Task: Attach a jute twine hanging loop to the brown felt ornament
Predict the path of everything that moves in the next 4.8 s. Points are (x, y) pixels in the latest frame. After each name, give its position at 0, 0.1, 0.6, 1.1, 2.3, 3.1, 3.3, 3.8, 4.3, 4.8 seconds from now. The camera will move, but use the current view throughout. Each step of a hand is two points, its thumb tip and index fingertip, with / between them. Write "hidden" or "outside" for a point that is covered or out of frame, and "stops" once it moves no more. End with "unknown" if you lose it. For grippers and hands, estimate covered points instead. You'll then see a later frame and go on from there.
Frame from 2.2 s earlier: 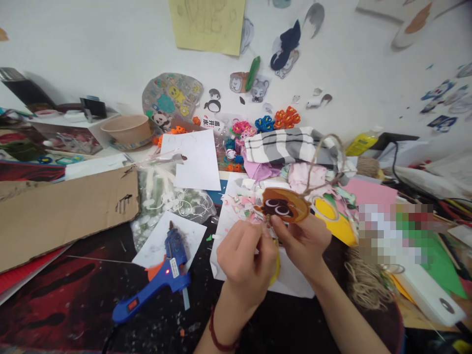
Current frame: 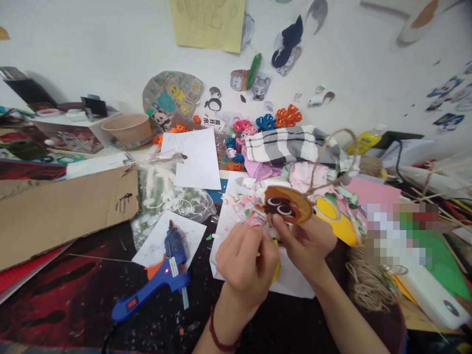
brown felt ornament with jute twine loop: (287, 206) (290, 205) (286, 208) (287, 208) (279, 207) (280, 205) (280, 205) (277, 185) (280, 162) (282, 167)
left hand: (259, 229)/(268, 255) (260, 231)/(269, 257) (263, 227)/(272, 254) (261, 231)/(271, 256) (259, 220)/(265, 234) (262, 223)/(267, 242) (263, 223)/(270, 242) (264, 202)/(272, 217) (262, 174)/(272, 179) (263, 170)/(272, 174)
right hand: (273, 217)/(269, 215) (274, 215)/(270, 213) (274, 218)/(268, 214) (273, 217)/(269, 213) (271, 218)/(266, 215) (273, 218)/(267, 215) (274, 217)/(268, 216) (272, 198)/(266, 194) (270, 174)/(263, 178) (275, 175)/(272, 184)

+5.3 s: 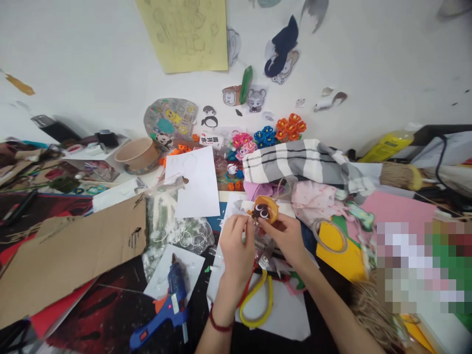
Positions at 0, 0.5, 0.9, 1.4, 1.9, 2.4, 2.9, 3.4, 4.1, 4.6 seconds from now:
brown felt ornament with jute twine loop: (264, 210) (268, 209) (268, 210) (269, 210) (268, 213) (275, 219) (279, 247) (278, 242) (276, 226) (273, 225)
left hand: (249, 221)/(255, 225) (249, 224)/(255, 229) (255, 223)/(259, 228) (257, 225)/(260, 231) (259, 226)/(262, 236) (258, 228)/(263, 226) (263, 235)/(270, 238) (261, 235)/(269, 234) (256, 233)/(262, 248) (254, 232)/(259, 251)
right hand: (259, 219)/(259, 221) (262, 219)/(261, 219) (263, 218)/(262, 221) (263, 219)/(263, 222) (263, 221)/(261, 223) (265, 222)/(264, 222) (284, 245)/(271, 230) (281, 240)/(270, 223) (261, 225)/(261, 227) (260, 225)/(260, 228)

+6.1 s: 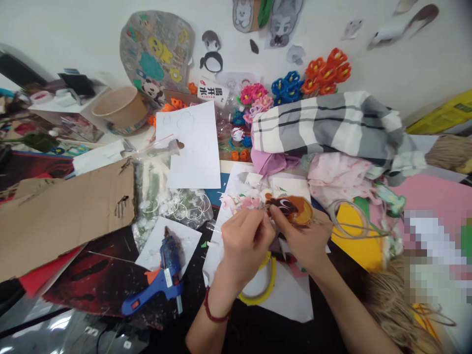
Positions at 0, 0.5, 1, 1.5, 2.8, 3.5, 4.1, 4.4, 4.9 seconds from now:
brown felt ornament with jute twine loop: (291, 209) (287, 215) (290, 211) (290, 213) (290, 208) (288, 209) (288, 216) (283, 213) (285, 221)
left hand: (263, 214)/(262, 239) (261, 214)/(259, 237) (259, 216)/(261, 241) (260, 217)/(261, 242) (257, 209)/(262, 217) (256, 213)/(261, 235) (257, 215)/(263, 239) (257, 216)/(262, 240) (263, 216)/(268, 241)
right hand: (273, 206)/(269, 209) (269, 210)/(264, 211) (274, 209)/(270, 209) (272, 210)/(270, 207) (271, 207)/(271, 209) (269, 209)/(268, 213) (267, 212)/(264, 216) (266, 209)/(265, 213) (270, 217)/(264, 214)

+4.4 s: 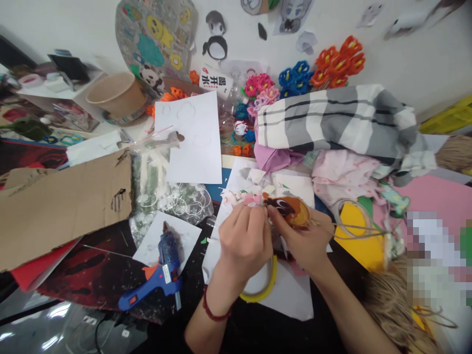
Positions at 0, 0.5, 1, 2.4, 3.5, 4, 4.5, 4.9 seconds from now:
brown felt ornament with jute twine loop: (288, 211) (290, 220) (293, 214) (279, 210) (284, 214) (285, 214) (285, 217) (284, 221)
left hand: (261, 213)/(266, 239) (267, 214)/(272, 240) (261, 213)/(265, 237) (253, 205)/(259, 213) (264, 216)/(272, 230) (265, 216)/(271, 232) (267, 219)/(273, 236) (268, 221)/(277, 239)
right hand: (270, 207)/(268, 211) (274, 215)/(268, 212) (273, 208)/(274, 206) (274, 207)/(273, 211) (277, 213)/(270, 219) (280, 211)/(276, 209) (284, 215)/(278, 213) (287, 219)/(277, 214)

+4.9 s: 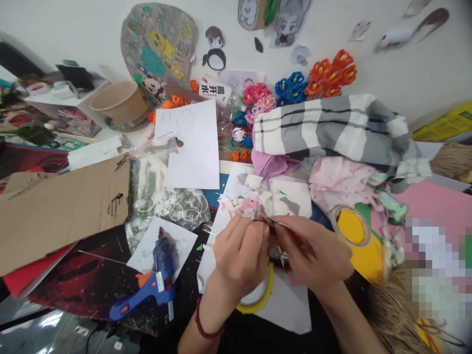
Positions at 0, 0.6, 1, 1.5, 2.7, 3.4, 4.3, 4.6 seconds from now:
left hand: (262, 228)/(271, 246) (266, 228)/(275, 249) (265, 230)/(270, 254) (263, 230)/(274, 244) (260, 230)/(277, 236) (256, 237)/(274, 240) (264, 226)/(272, 229) (262, 225)/(271, 227)
right hand: (282, 226)/(271, 220) (289, 243)/(276, 233) (289, 251)/(275, 234) (288, 241)/(277, 230) (283, 231)/(273, 220) (284, 242)/(271, 233) (280, 223)/(275, 223) (275, 222)/(272, 222)

